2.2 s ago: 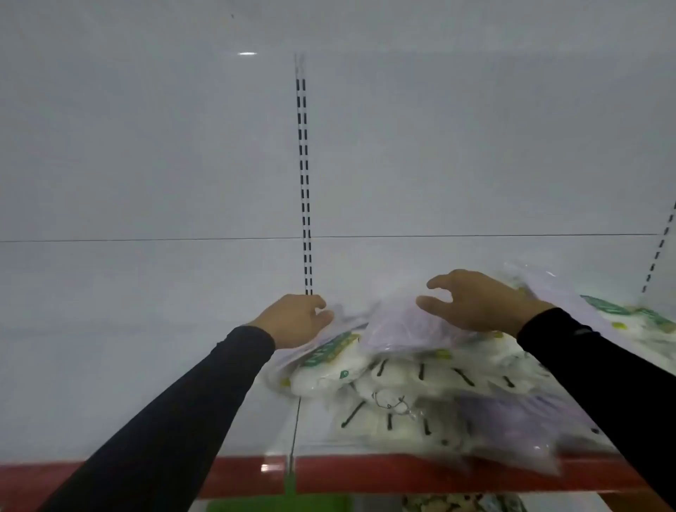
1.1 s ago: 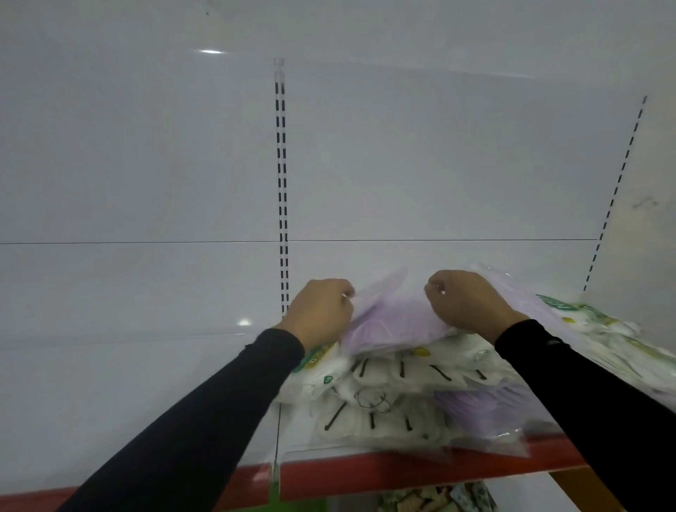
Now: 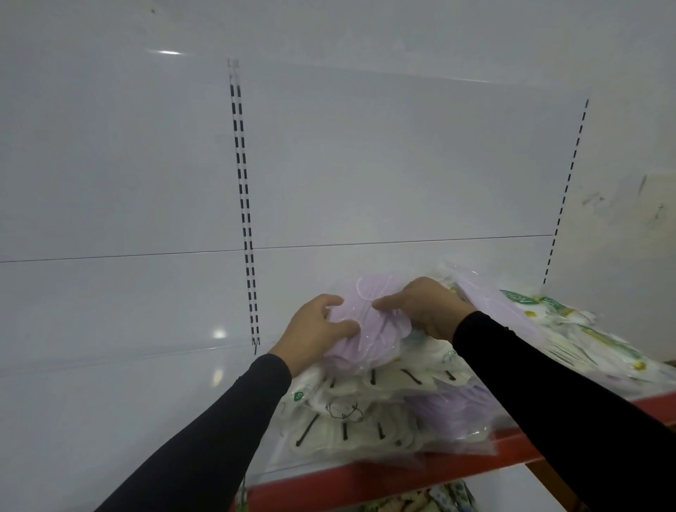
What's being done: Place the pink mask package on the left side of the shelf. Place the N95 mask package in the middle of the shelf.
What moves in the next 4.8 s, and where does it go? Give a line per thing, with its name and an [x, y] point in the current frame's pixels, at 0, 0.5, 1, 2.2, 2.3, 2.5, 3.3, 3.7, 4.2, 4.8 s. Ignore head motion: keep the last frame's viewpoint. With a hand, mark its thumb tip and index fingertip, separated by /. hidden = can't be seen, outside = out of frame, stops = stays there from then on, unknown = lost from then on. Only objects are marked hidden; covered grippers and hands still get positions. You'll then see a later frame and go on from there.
pink mask package: [367, 322] [328, 286] [131, 356] outside outside outside outside outside stops
left hand: [357, 321]/[343, 297] [307, 286]/[306, 292] [112, 359]/[102, 341] outside outside outside outside outside outside [153, 404]/[183, 360]
right hand: [374, 309]/[386, 309] [342, 286]/[332, 274] [143, 319]/[142, 331] outside outside outside outside outside outside [231, 430]/[276, 383]

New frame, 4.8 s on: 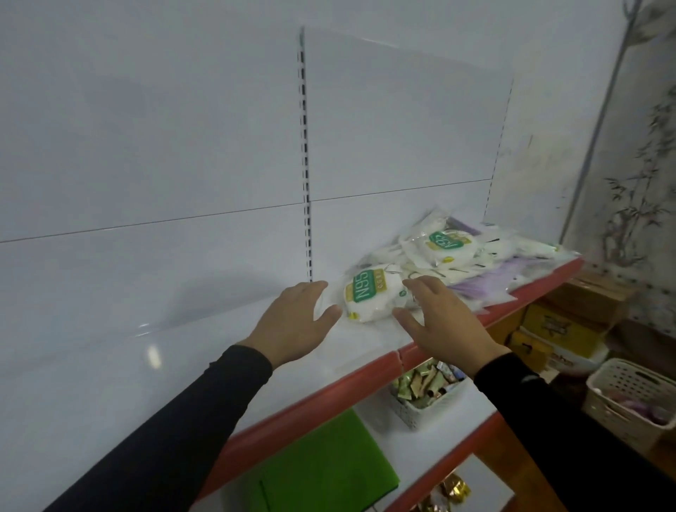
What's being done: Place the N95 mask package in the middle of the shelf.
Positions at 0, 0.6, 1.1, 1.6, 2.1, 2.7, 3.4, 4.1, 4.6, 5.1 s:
N95 mask package: [373, 291] [355, 294] [328, 293] [374, 243] [393, 233] [329, 243] [127, 340] outside outside outside
left hand: [339, 305]/[325, 281] [338, 293]/[318, 304] [322, 273]/[292, 273] [363, 229]/[364, 228] [384, 220]/[390, 223] [320, 227]/[329, 231] [92, 331]/[109, 330] outside outside outside
right hand: [396, 308]/[405, 280] [372, 279]/[376, 275] [337, 283]/[355, 283] [445, 244]/[463, 235] [465, 219]/[472, 203] [415, 218]/[407, 227] [159, 306]/[168, 293] outside outside [1, 350]/[35, 314]

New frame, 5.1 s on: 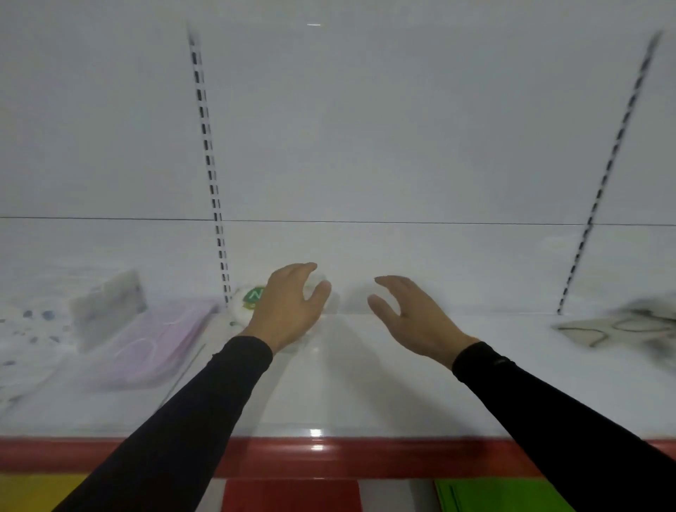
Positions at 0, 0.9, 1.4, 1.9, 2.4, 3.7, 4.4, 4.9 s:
N95 mask package: hidden outside outside outside outside [440, 273] [256, 340] [252, 359]
left hand: [325, 280]/[314, 261] [660, 323]/[622, 292] outside/[671, 285] outside [673, 294]/[669, 283] [517, 323]/[493, 256] [211, 328]/[195, 298] [223, 347]/[211, 337]
right hand: [371, 297]/[377, 278] outside outside outside outside [504, 261]/[495, 257] [276, 327]/[263, 329] [256, 350]/[266, 356]

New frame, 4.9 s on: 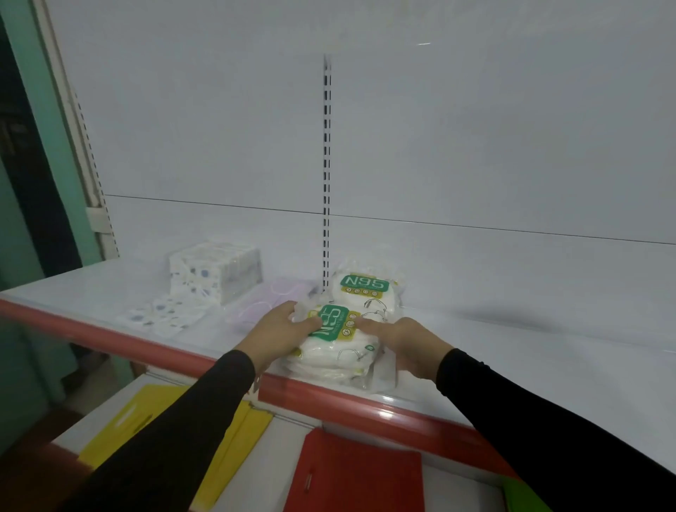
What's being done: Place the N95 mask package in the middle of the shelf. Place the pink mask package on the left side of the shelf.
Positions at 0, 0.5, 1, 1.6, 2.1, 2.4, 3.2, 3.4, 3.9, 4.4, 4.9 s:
left hand: [321, 316]/[311, 308] [370, 274]/[352, 251] [663, 347]/[628, 303] outside outside outside outside outside outside outside outside
right hand: [348, 322]/[354, 331] [443, 316]/[455, 291] outside unknown

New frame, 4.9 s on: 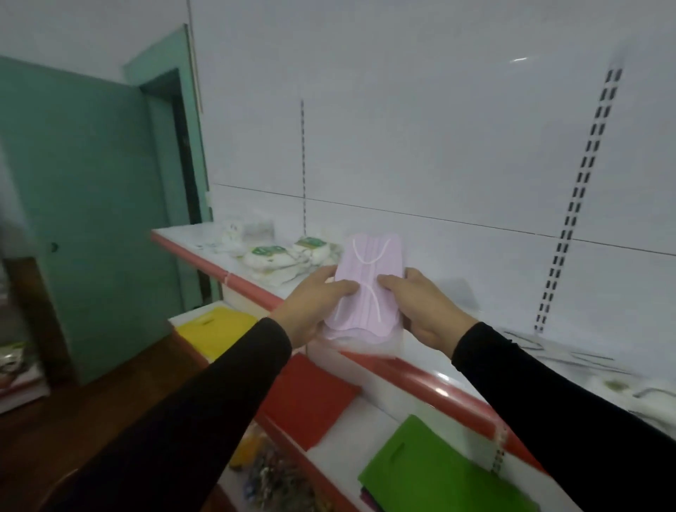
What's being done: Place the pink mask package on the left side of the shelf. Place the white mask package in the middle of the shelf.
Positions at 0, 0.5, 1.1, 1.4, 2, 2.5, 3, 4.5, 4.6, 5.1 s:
pink mask package: [367, 288] [256, 247] [250, 222] [258, 223] [264, 247] [261, 242] stops
left hand: [353, 285]/[352, 275] [246, 242]/[243, 232] [241, 214]/[241, 209] [245, 218]/[250, 213] [248, 239]/[253, 241] [248, 237]/[252, 240] [241, 212]/[251, 207] [599, 332]/[619, 317] [619, 341]/[635, 331] [668, 363]/[653, 366]
right hand: [377, 277]/[376, 273] [268, 242]/[264, 243] [254, 220]/[255, 223] [255, 224]/[254, 224] [263, 249]/[269, 249] [258, 245]/[260, 249] [258, 213]/[274, 202] outside outside outside

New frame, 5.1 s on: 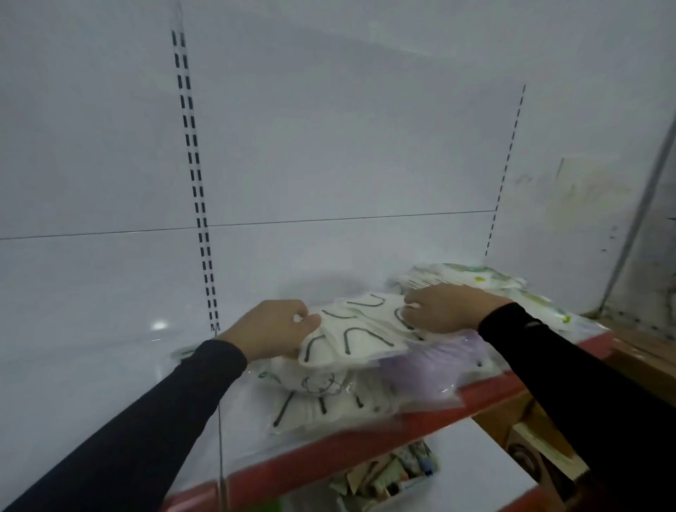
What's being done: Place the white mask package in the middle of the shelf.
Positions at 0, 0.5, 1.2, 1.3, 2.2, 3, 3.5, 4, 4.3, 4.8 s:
white mask package with black loops: [352, 336] [372, 322] [346, 309] [331, 305] [312, 298] [76, 359] outside outside outside outside
left hand: [320, 315]/[311, 318] [346, 309]/[325, 319] [345, 314]/[311, 285] [328, 311]/[292, 282] [297, 316]/[296, 300] [93, 411]/[74, 367] outside outside outside outside
right hand: [401, 307]/[408, 308] [406, 313]/[416, 325] [420, 282]/[403, 277] [418, 283]/[408, 288] [331, 270]/[318, 282] [119, 368]/[126, 355] outside outside outside [82, 368]/[114, 333]

